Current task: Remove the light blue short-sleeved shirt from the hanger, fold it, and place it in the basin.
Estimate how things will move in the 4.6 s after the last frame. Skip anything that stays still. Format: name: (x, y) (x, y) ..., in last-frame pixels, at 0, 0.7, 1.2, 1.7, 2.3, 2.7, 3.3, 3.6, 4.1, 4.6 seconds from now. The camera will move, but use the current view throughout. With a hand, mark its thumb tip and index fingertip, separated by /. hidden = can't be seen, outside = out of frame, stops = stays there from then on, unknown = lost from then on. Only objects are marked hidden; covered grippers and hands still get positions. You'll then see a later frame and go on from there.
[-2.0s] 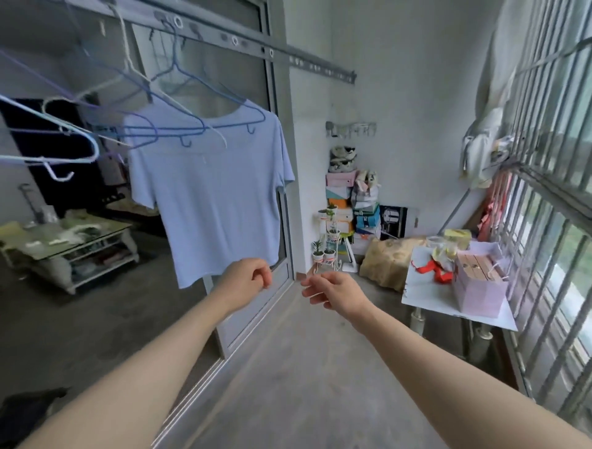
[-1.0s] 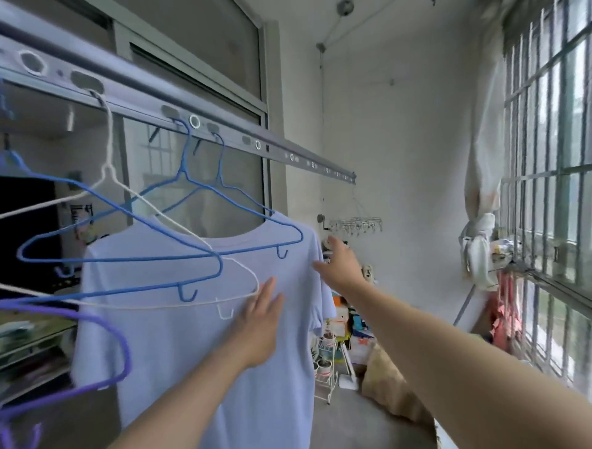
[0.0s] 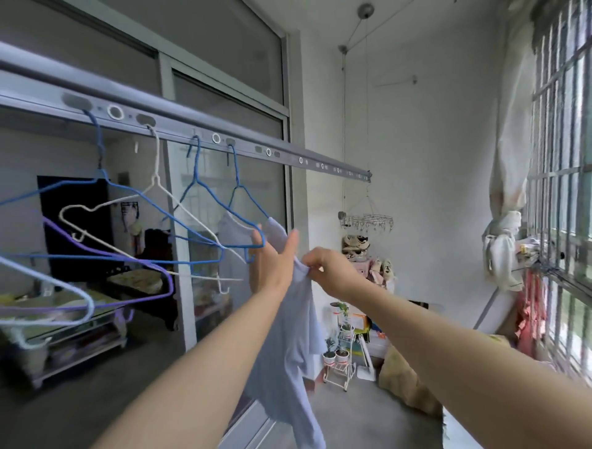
light blue short-sleeved shirt: (287, 329) (242, 341) (220, 341) (186, 401) outside outside outside outside outside outside
blue wire hanger: (242, 206) (242, 200) (225, 204) (240, 198) (240, 198) (240, 198) (240, 198) (240, 198) (240, 198) hidden
left hand: (293, 231)/(264, 227) (232, 226)/(226, 232) (207, 254)/(195, 250) (196, 299)/(192, 301) (312, 443)/(336, 436) outside outside outside outside outside
right hand: (314, 272)/(308, 278) (251, 217)/(248, 221) (193, 220)/(203, 228) (236, 234)/(236, 230) outside outside outside outside outside outside

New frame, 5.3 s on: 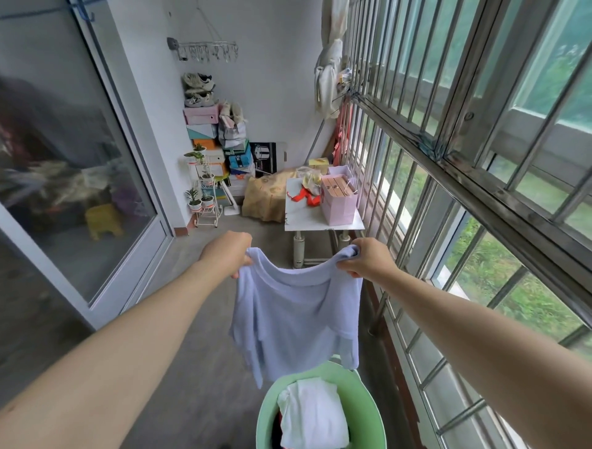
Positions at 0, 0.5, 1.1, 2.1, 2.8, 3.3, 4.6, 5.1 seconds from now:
light blue short-sleeved shirt: (298, 312) (297, 310) (301, 316) (295, 306) (281, 294) (267, 311) (268, 337) (273, 349)
left hand: (241, 257)/(242, 257) (246, 243)/(241, 244) (287, 239)/(283, 242) (287, 244)/(298, 230) (262, 240)/(266, 227) (260, 237)/(264, 224) (256, 312)/(252, 285) (254, 329)/(260, 302)
right hand: (341, 263)/(345, 261) (339, 251)/(346, 256) (304, 250)/(307, 252) (313, 277)/(302, 265) (293, 260)/(291, 264) (282, 300)/(284, 291) (289, 306)/(282, 301) (306, 314)/(309, 305)

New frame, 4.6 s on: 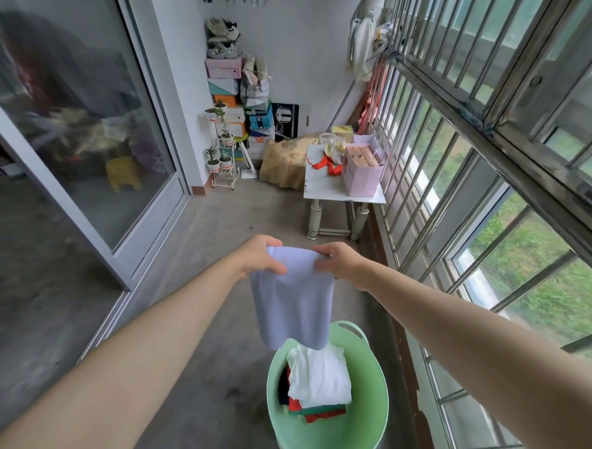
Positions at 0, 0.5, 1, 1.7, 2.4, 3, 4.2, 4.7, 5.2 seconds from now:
light blue short-sleeved shirt: (294, 296) (298, 308) (309, 266) (302, 273) (297, 291) (311, 279) (319, 295) (335, 314) (341, 339)
left hand: (284, 271)/(280, 245) (282, 288)/(288, 263) (298, 241)/(295, 235) (278, 213)/(285, 227) (282, 256)/(285, 241) (275, 251)/(289, 243) (289, 271)/(294, 264) (316, 312)/(308, 303) (323, 344)/(316, 336)
right hand: (318, 269)/(311, 264) (335, 279)/(337, 270) (353, 229)/(336, 239) (334, 258)/(323, 257) (323, 279)/(321, 264) (357, 276)/(336, 258) (351, 282)/(357, 274) (359, 306)/(358, 303) (359, 333)/(365, 329)

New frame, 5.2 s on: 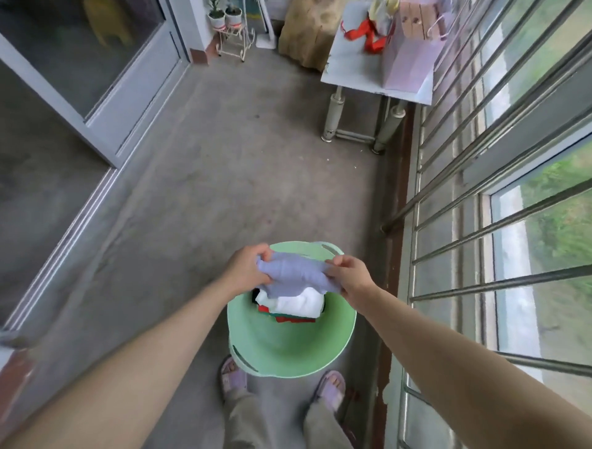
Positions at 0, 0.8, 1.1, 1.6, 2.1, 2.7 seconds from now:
light blue short-sleeved shirt: (296, 274) (289, 287) (291, 288) (292, 281) (292, 278) (288, 276)
left hand: (269, 277)/(262, 266) (270, 304)/(272, 297) (270, 286)/(271, 276) (274, 262)/(274, 259) (274, 284)/(268, 279) (283, 294)/(283, 264)
right hand: (324, 271)/(331, 269) (300, 302)/(309, 285) (302, 287)/(311, 281) (312, 270)/(313, 270) (315, 284)/(325, 269) (295, 293)/(296, 264)

